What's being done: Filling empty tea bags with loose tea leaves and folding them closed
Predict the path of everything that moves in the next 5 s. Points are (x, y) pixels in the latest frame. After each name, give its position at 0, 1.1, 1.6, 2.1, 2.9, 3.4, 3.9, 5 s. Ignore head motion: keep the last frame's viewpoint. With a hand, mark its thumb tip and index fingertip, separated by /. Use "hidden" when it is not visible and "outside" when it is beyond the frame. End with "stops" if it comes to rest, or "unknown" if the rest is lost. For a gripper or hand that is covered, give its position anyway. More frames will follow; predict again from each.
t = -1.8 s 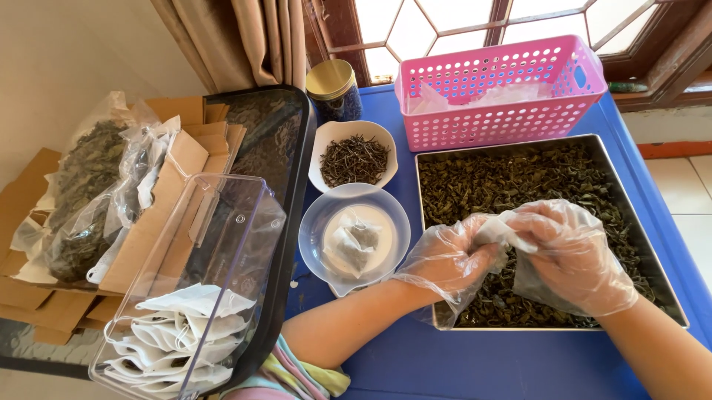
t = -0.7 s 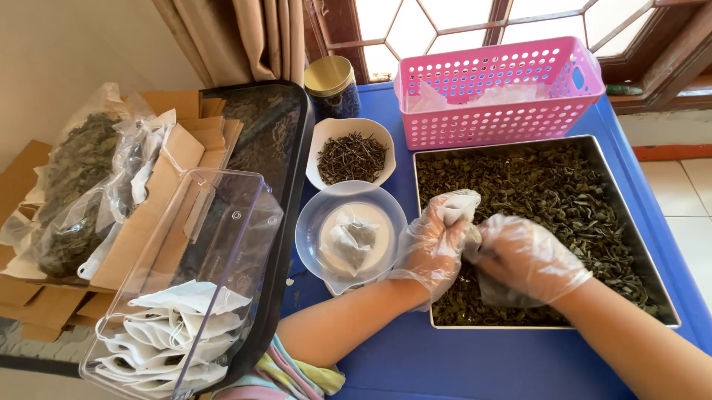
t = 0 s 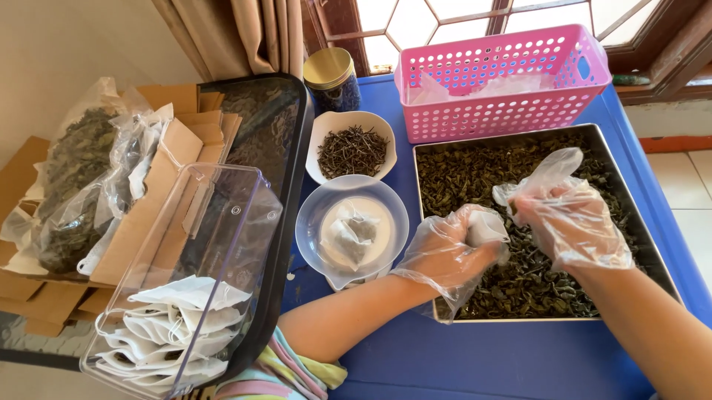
left hand: (497, 244)/(490, 220) (495, 249)/(486, 236) (489, 244)/(497, 236) (497, 248)/(482, 242) (495, 232)/(490, 217) (494, 230)/(491, 218) (495, 235)/(496, 217) (481, 237)/(487, 210)
right hand: (517, 204)/(525, 205) (485, 255)/(490, 239) (496, 210)/(486, 206) (513, 215)/(509, 205) (489, 226)/(493, 213) (488, 225)/(489, 209) (489, 225)/(494, 213) (481, 256)/(476, 233)

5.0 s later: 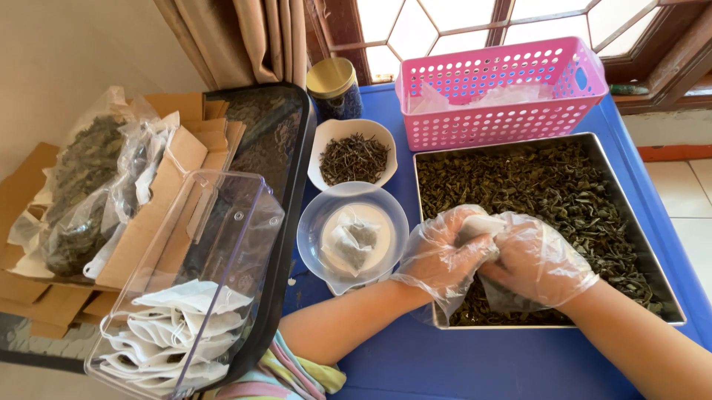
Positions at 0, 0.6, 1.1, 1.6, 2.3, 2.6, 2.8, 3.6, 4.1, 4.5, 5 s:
left hand: (483, 244)/(488, 218) (475, 241)/(483, 216) (487, 251)/(485, 229) (486, 252)/(487, 231) (492, 245)/(487, 234) (489, 243)/(488, 221) (490, 244)/(493, 229) (493, 241)/(480, 235) (487, 246)/(486, 229) stops
right hand: (482, 263)/(477, 240) (495, 228)/(494, 228) (521, 220)/(514, 210) (511, 225)/(500, 219) (486, 241)/(490, 228) (486, 237)/(488, 219) (486, 242)/(488, 228) (486, 251)/(489, 254) (514, 222)/(510, 214) (518, 219)/(513, 212) (509, 227)/(503, 222)

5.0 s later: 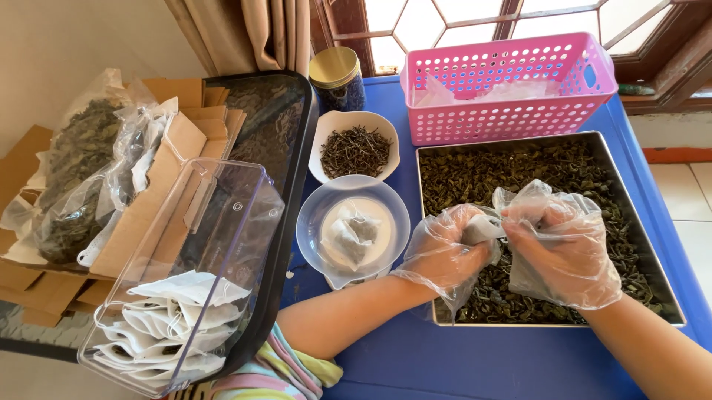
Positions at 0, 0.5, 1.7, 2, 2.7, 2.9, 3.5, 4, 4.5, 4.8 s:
left hand: (488, 245)/(492, 227) (497, 241)/(492, 229) (491, 243)/(492, 230) (491, 242)/(494, 231) (493, 252)/(479, 253) (490, 253)/(476, 252) (488, 256)/(488, 255) (496, 248)/(492, 235) stops
right hand: (512, 223)/(506, 218) (490, 234)/(493, 222) (492, 239)/(490, 234) (493, 239)/(489, 231) (486, 232)/(498, 248) (491, 238)/(491, 242) (500, 217)/(527, 236) (485, 254)/(495, 253) (515, 209)/(507, 205) (516, 209)/(517, 199)

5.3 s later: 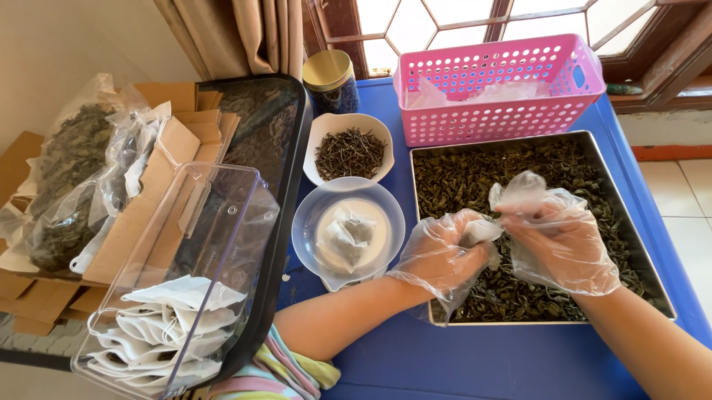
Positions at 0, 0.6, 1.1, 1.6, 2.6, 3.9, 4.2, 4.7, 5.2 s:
right hand: (508, 227)/(508, 210) (503, 224)/(499, 219) (499, 226)/(492, 219) (498, 223)/(491, 218) (501, 223)/(523, 246) (498, 232)/(496, 224) (499, 232)/(494, 221) (501, 230)/(493, 222) (521, 209)/(512, 203)

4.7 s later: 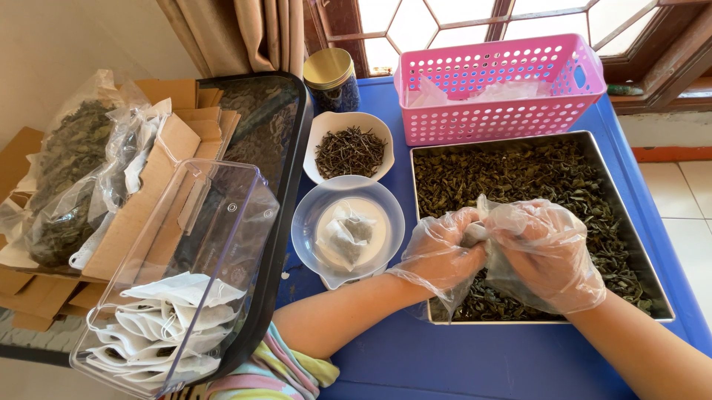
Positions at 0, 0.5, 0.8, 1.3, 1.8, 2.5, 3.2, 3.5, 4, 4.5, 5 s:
white drawstring tea bag: (474, 233) (479, 230) (479, 230) (471, 228) (480, 213) (482, 213) (484, 220) (502, 243) (506, 249) (506, 242) (505, 242)
left hand: (482, 245)/(487, 237) (484, 242)/(490, 225) (484, 245)/(489, 225) (485, 238)/(482, 220) (483, 229)/(479, 206) (483, 229)/(478, 205) (485, 232)/(486, 212) (477, 227)/(484, 223) (479, 231)/(482, 232) stops
right hand: (501, 229)/(493, 221) (522, 208)/(513, 202) (536, 203)/(529, 201) (480, 230)/(475, 236) (516, 212)/(511, 205) (514, 210)/(514, 211) (516, 211)/(519, 227) (509, 221)/(505, 216) (512, 220)/(514, 220) (532, 194)/(538, 192) (530, 193)/(540, 200)

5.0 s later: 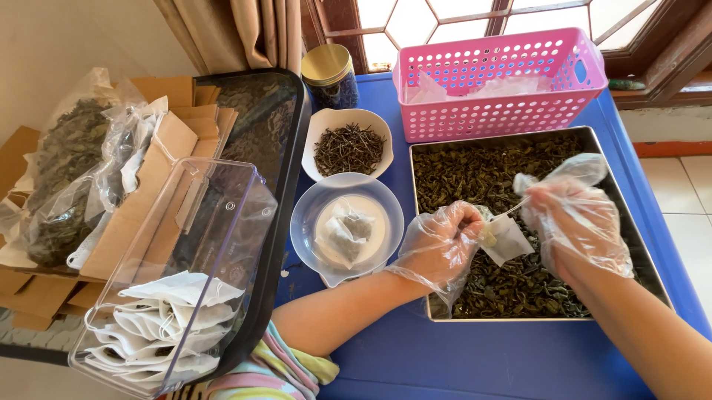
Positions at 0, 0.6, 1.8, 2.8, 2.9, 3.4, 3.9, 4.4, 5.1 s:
white drawstring tea bag: (504, 239) (490, 214) (481, 218) stops
left hand: (475, 226)/(477, 229) (471, 215)/(471, 212) (461, 216)/(462, 219) stops
right hand: (530, 190)/(540, 197) (512, 220)/(513, 198) (498, 225)/(496, 211) (498, 223)/(494, 221) (498, 222)/(495, 222) (489, 227)/(486, 227) (496, 222)/(484, 216) (498, 221)/(490, 220) (499, 223)/(490, 219)

